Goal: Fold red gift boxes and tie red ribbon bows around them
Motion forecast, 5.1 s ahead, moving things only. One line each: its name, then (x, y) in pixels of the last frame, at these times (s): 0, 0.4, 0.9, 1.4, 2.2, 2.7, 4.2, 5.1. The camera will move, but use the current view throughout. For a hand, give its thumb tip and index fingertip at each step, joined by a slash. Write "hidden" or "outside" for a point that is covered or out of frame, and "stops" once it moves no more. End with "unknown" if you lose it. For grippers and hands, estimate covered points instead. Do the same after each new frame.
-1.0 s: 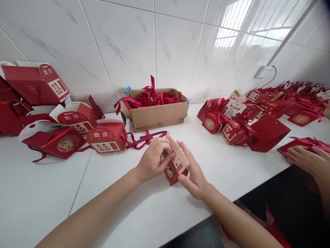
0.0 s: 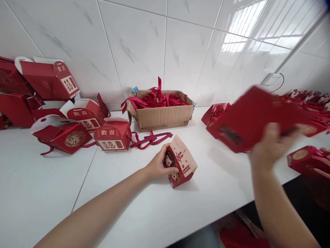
red and cream gift box with cartoon couple: (180, 163) (179, 162) (180, 171) (175, 177) (172, 169) (173, 169) (173, 164) (176, 172)
plain red gift box with window: (217, 134) (185, 130) stops
left hand: (179, 172)/(175, 146) (178, 165)/(171, 143) (177, 156)/(182, 151) (174, 157)/(175, 148) (173, 153)/(175, 151) (170, 152)/(177, 145) (166, 154)/(170, 140) (165, 153)/(174, 156)

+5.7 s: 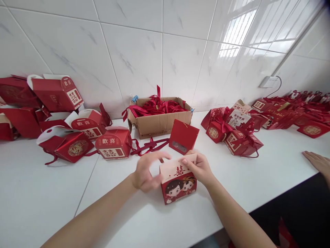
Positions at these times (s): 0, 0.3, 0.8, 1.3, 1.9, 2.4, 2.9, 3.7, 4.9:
red and cream gift box with cartoon couple: (178, 180) (183, 189) (183, 189) (184, 193) (183, 193) (184, 191) (183, 187) (183, 186) (180, 186)
red ribbon loop with flower-shaped ends: (152, 145) (152, 144) (144, 132) (171, 158) (173, 163) (176, 162) (177, 160) (177, 159) (176, 158)
left hand: (161, 167)/(167, 155) (149, 144)/(148, 145) (145, 134)/(144, 132) (165, 152)/(173, 154) (160, 156)/(174, 161) (177, 164)/(179, 161) (176, 164)/(180, 155) (176, 163)/(181, 155) (177, 156)/(172, 146)
right hand: (182, 159)/(186, 165) (182, 163)/(189, 168) (181, 159)/(186, 165) (179, 158)/(179, 163) (180, 156)/(180, 163) (182, 156)/(184, 164) (184, 154)/(187, 165) (180, 159)/(184, 164) (179, 160)/(181, 162)

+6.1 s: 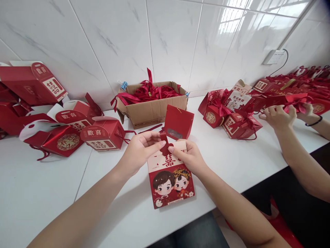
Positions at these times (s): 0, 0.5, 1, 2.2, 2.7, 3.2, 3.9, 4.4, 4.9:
red and cream gift box with cartoon couple: (171, 174) (170, 174) (170, 174) (170, 174) (171, 174) (171, 175) (171, 171) (170, 170) (139, 137)
red ribbon loop with flower-shaped ends: (166, 145) (166, 144) (166, 144) (166, 144) (165, 144) (165, 144) (168, 141) (168, 140) (131, 115)
left hand: (168, 142)/(166, 137) (168, 142)/(166, 137) (168, 142)/(167, 136) (167, 142)/(167, 135) (167, 141)/(167, 135) (167, 142)/(167, 136) (170, 146)/(167, 140) (169, 144)/(165, 150) (135, 122)/(127, 118)
right hand: (169, 148)/(176, 153) (169, 147)/(173, 150) (169, 147)/(173, 151) (168, 148)/(172, 150) (168, 148)/(170, 151) (168, 148)/(170, 152) (171, 145)/(173, 151) (170, 146)/(172, 150) (178, 143)/(175, 141)

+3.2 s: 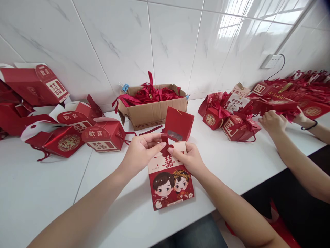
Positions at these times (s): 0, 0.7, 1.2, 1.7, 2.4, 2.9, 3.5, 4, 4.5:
red and cream gift box with cartoon couple: (171, 176) (171, 172) (171, 171) (141, 138) (153, 144) (166, 154) stops
red ribbon loop with flower-shaped ends: (166, 145) (169, 142) (168, 142) (133, 116) (150, 125) (167, 136) (170, 138) stops
left hand: (167, 143)/(168, 137) (171, 147)/(168, 142) (169, 146)/(166, 151) (136, 123)/(129, 120) (151, 130)/(148, 130) (165, 143)/(165, 144) (166, 145)/(167, 147) stops
right hand: (168, 149)/(171, 153) (171, 147)/(174, 152) (171, 147)/(173, 151) (178, 145)/(175, 143) (176, 140)/(174, 141) (173, 146)/(170, 147) (174, 146)/(171, 147) (174, 147)/(172, 149) (173, 148)/(172, 150)

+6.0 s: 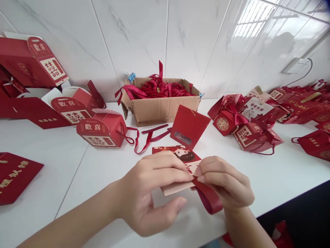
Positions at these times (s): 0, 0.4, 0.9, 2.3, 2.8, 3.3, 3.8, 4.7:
red and cream gift box with cartoon couple: (179, 164) (184, 164) (183, 165) (185, 163) (186, 162) (187, 160) (188, 179) (181, 171)
red ribbon loop with flower-shaped ends: (207, 196) (206, 198) (205, 200) (204, 197) (205, 200) (203, 191) (198, 156) (189, 150)
left hand: (182, 194)/(204, 183) (185, 188)/(202, 178) (186, 189)/(198, 183) (182, 183)/(195, 184) (178, 183)/(194, 186) (180, 176)/(194, 178) (179, 159)/(183, 164) (176, 164)/(174, 145)
right hand: (200, 179)/(197, 182) (200, 181)/(197, 184) (200, 183)/(195, 186) (197, 181)/(196, 183) (195, 185)/(191, 179) (196, 177)/(196, 181) (186, 163)/(189, 161) (186, 186)/(185, 156)

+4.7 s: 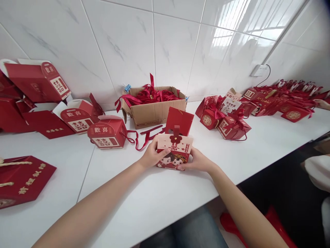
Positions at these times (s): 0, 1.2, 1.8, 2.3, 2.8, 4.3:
red and cream gift box with cartoon couple: (174, 152) (235, 126) (233, 118) stops
plain red gift box with window: (179, 122) (179, 122) (179, 122) (167, 138) (168, 147) (168, 148)
red ribbon loop with flower-shaped ends: (176, 135) (243, 116) (239, 108) stops
left hand: (170, 151)/(168, 138) (173, 155)/(171, 143) (173, 156)/(171, 143) (164, 136)/(163, 129) (168, 140)/(165, 134) (163, 140)/(165, 136)
right hand: (179, 167)/(177, 146) (227, 134)/(240, 131) (203, 114)/(209, 104) (171, 140)/(168, 124) (172, 148)/(169, 131) (171, 149)/(167, 133)

